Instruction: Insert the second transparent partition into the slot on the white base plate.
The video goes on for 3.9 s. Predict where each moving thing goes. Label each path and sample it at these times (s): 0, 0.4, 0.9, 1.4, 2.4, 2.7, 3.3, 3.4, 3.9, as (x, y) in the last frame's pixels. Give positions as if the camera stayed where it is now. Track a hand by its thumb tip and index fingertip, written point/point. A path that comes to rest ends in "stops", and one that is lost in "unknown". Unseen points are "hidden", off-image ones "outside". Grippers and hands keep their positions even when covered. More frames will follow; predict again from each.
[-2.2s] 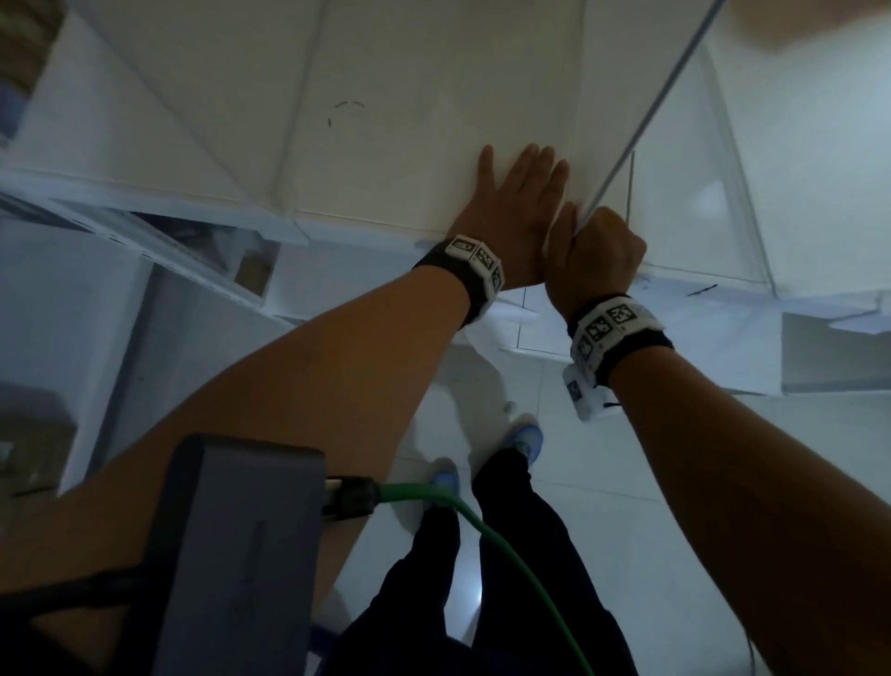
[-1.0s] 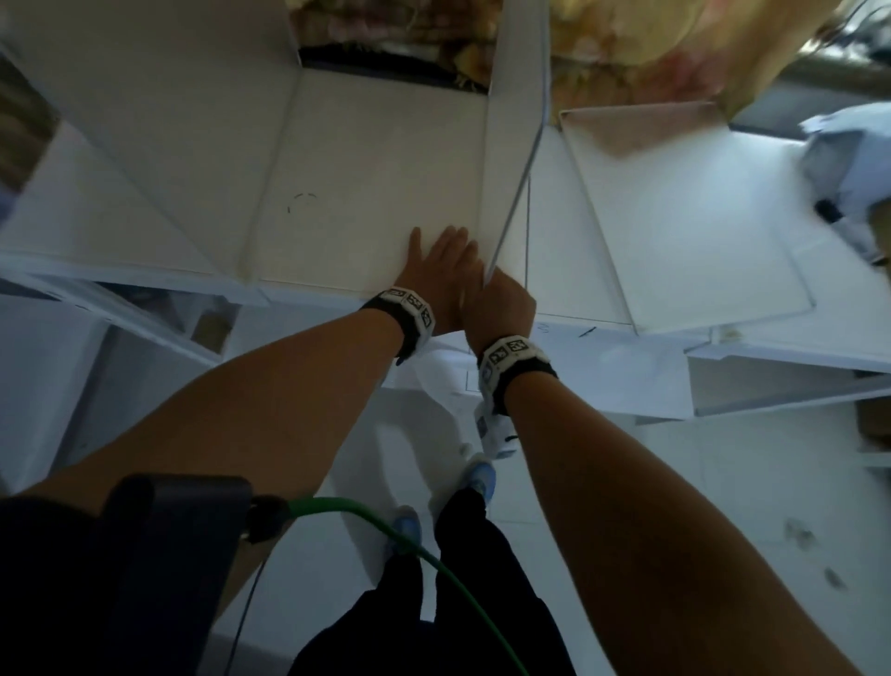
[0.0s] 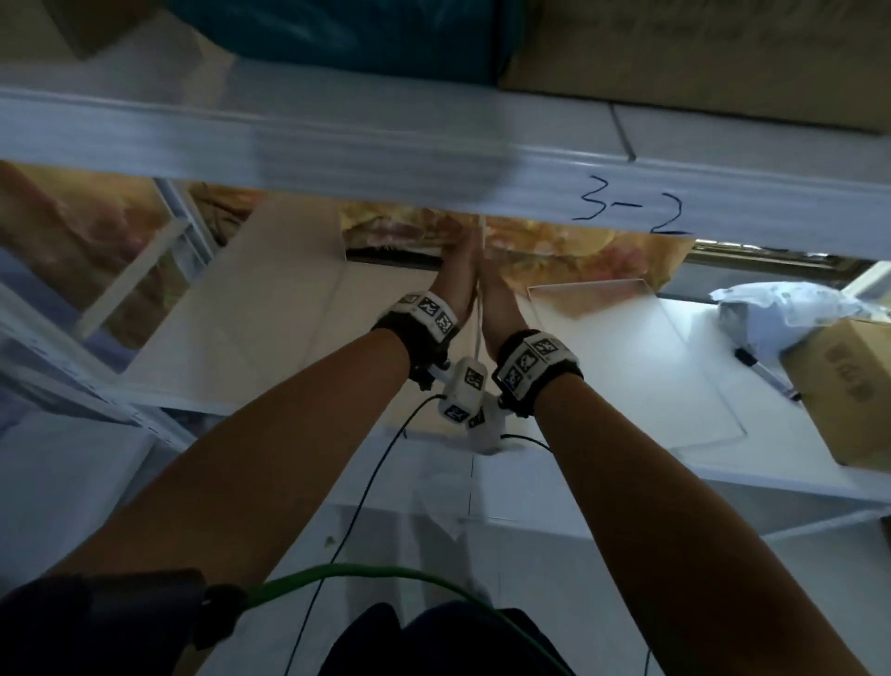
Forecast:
frosted transparent partition: (482, 272) (483, 296) (485, 280) (494, 271) (484, 295) stops
left hand: (471, 222)/(480, 234) (482, 315)/(488, 319) (485, 240)/(494, 253) (495, 232)/(506, 249) (472, 369)/(483, 381) (461, 407)/(470, 415) (457, 442)/(457, 449) (451, 444)/(451, 460) (455, 439)/(446, 462)
right hand: (486, 246)/(473, 242) (483, 317)/(466, 320) (521, 249)/(501, 250) (502, 254)/(497, 247) (485, 386)/(468, 379) (474, 421)/(465, 416) (463, 439)/(462, 424) (471, 446)/(466, 432) (477, 459)/(470, 463)

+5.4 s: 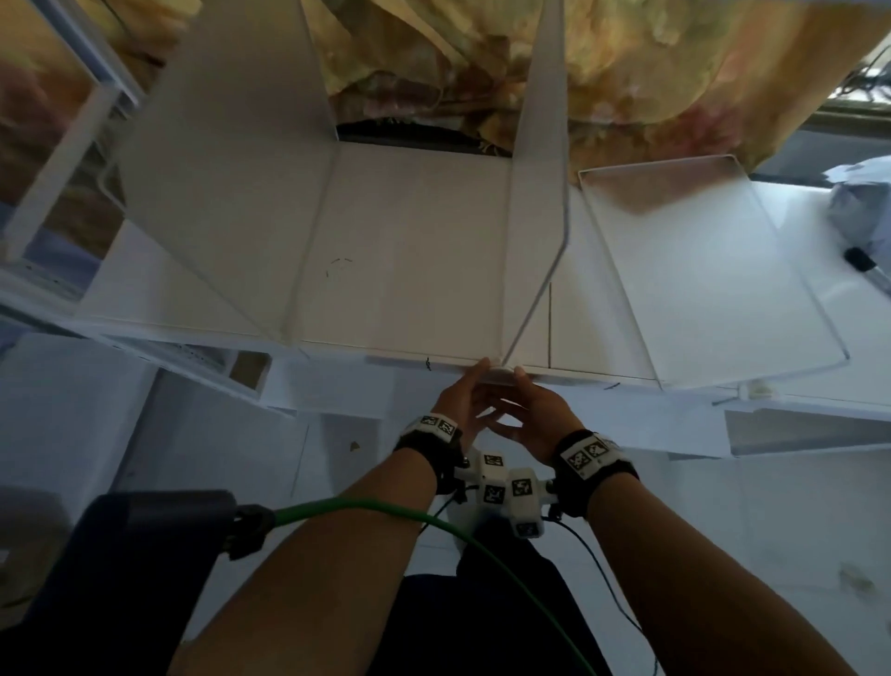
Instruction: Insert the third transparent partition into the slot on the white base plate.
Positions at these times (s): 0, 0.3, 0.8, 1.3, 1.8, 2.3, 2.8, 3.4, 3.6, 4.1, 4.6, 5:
frosted transparent partition: (537, 181) (544, 180) (527, 178) (492, 174) (461, 170) (454, 190) stops
frosted transparent partition: (703, 269) (703, 269) (703, 269) (703, 269) (703, 269) (703, 269) (703, 269) (714, 279) (711, 280) (756, 204) (829, 240) (836, 191)
left hand: (494, 362)/(504, 376) (490, 364)/(506, 378) (472, 363)/(490, 377) (442, 360)/(464, 373) (423, 353)/(441, 371) (498, 406)/(500, 416) (682, 386)/(667, 401) (702, 378)/(696, 396) (714, 371)/(719, 380) (760, 342)/(756, 364) (838, 355)/(769, 383) (759, 391)/(740, 359)
right hand: (516, 369)/(491, 380) (515, 368)/(489, 379) (498, 365)/(476, 375) (469, 361)/(445, 371) (447, 357)/(426, 372) (515, 399)/(496, 409) (690, 389)/(669, 400) (706, 405)/(702, 408) (717, 396)/(706, 407) (775, 357)/(760, 381) (854, 383)/(837, 390) (828, 391)/(816, 399)

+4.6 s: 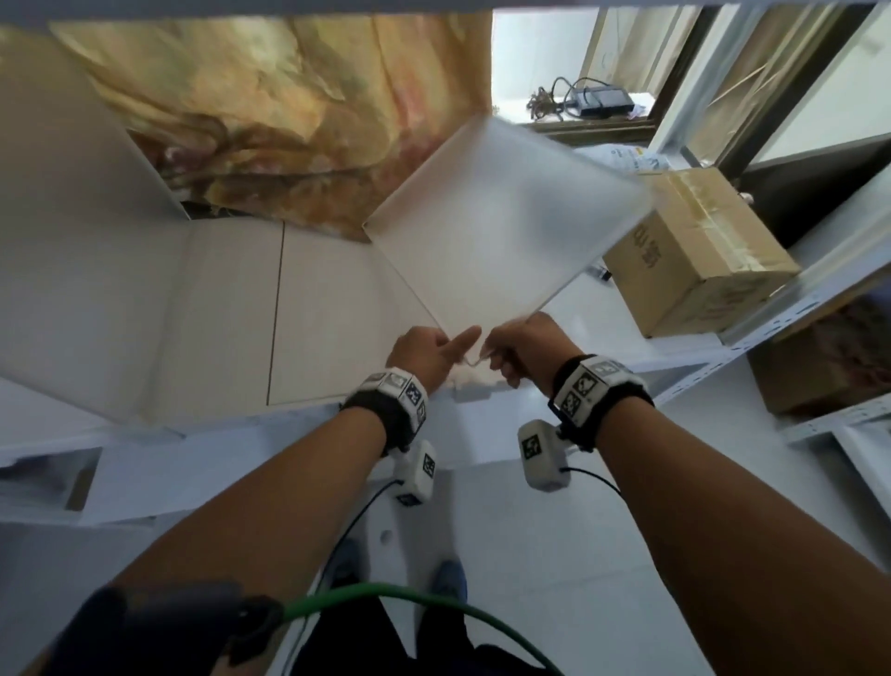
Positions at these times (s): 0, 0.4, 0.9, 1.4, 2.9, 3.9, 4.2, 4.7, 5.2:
frosted transparent partition: (501, 230) (489, 190) (507, 183) (493, 197) (496, 195) (518, 226) (503, 226) (428, 254) (487, 241)
left hand: (482, 326)/(455, 365) (466, 376)/(460, 349) (502, 361)/(461, 327) (496, 375)/(454, 326) (469, 357)/(456, 330) (473, 353)/(452, 319) (473, 356)/(452, 319) (471, 364)/(454, 348) (479, 360)/(456, 324)
right hand: (492, 348)/(490, 358) (494, 361)/(489, 370) (495, 347)/(490, 356) (494, 361)/(498, 374) (467, 349)/(484, 374) (476, 344)/(490, 374) (473, 345)/(488, 377) (454, 348)/(481, 371) (471, 342)/(487, 368)

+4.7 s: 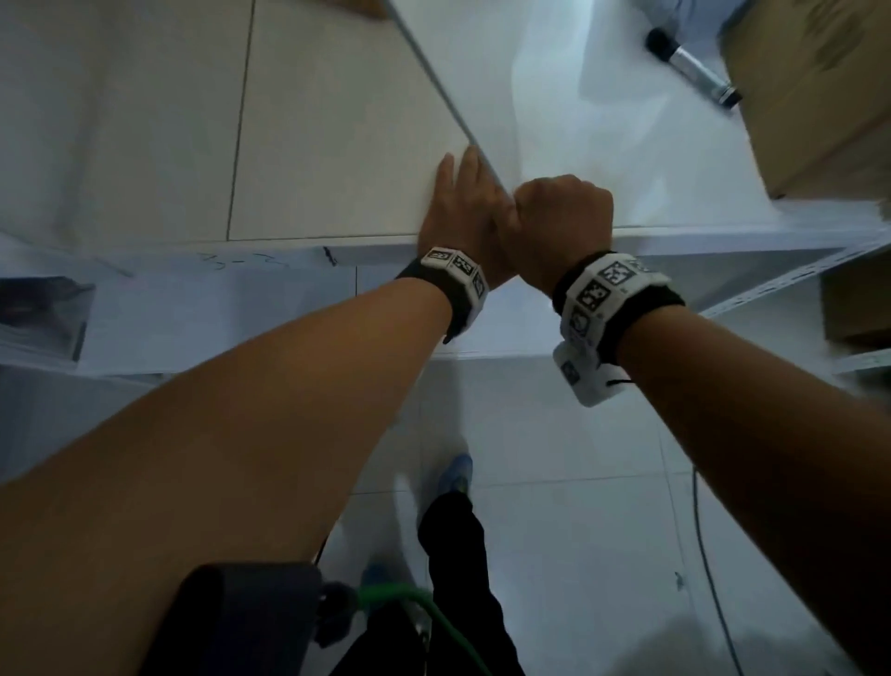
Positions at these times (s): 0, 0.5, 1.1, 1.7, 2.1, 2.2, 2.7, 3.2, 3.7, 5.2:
frosted transparent partition: (466, 49) (564, 27) (588, 55) (582, 45) (590, 46) (562, 49) (599, 44) (597, 51) (588, 57) (565, 58)
left hand: (513, 218)/(490, 197) (525, 212)/(497, 158) (526, 203)/(498, 158) (526, 207)/(497, 158) (530, 204)/(499, 153) (532, 204)/(508, 154) (535, 206)/(508, 157) (552, 221)/(501, 174) (549, 216)/(493, 168) (536, 212)/(503, 162)
right hand: (493, 182)/(527, 224) (519, 177)/(536, 221) (523, 187)/(540, 237) (521, 189)/(536, 237) (538, 186)/(545, 228) (527, 182)/(539, 225) (517, 193)/(534, 226) (547, 185)/(551, 211) (535, 176)/(536, 204) (530, 182)/(540, 216)

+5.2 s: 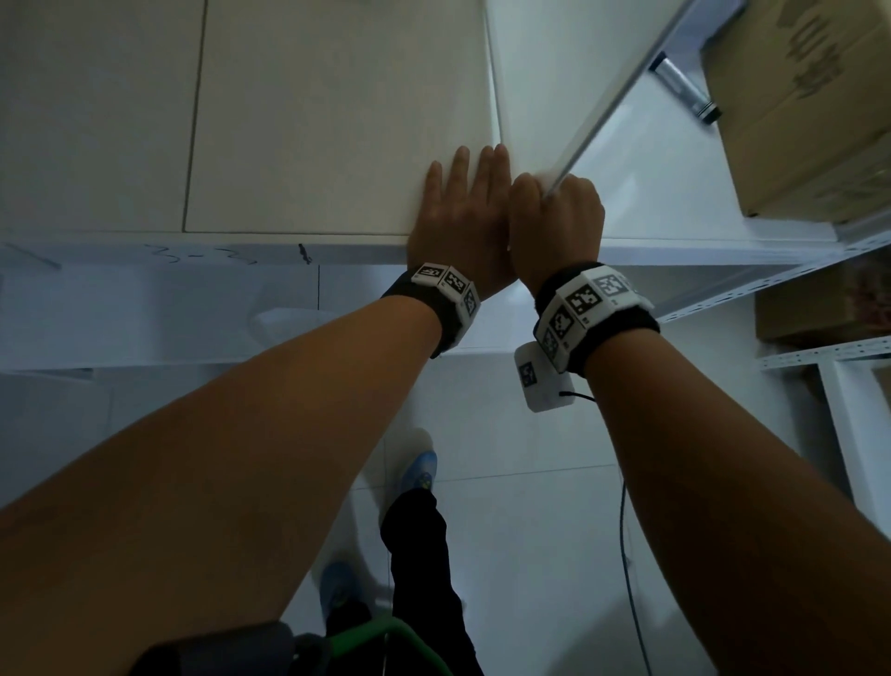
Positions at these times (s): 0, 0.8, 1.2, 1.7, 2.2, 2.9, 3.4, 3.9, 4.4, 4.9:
frosted transparent partition: (571, 59) (564, 49) (571, 38) (574, 8) outside outside outside outside outside outside
left hand: (530, 217)/(494, 161) (531, 222)/(498, 158) (524, 218)/(493, 160) (537, 223)/(502, 160) (522, 218)/(499, 166) (504, 229)/(495, 168) (457, 322)/(453, 316) (493, 231)/(500, 254) (470, 242)/(475, 260) (361, 240)/(379, 261)
right hand: (528, 186)/(536, 223) (525, 176)/(536, 204) (522, 174)/(528, 222) (536, 139)/(538, 194) (524, 161)/(550, 198) (517, 186)/(522, 231) (536, 271)/(511, 293) (518, 226)/(491, 251) (502, 225)/(469, 246) (393, 225)/(369, 249)

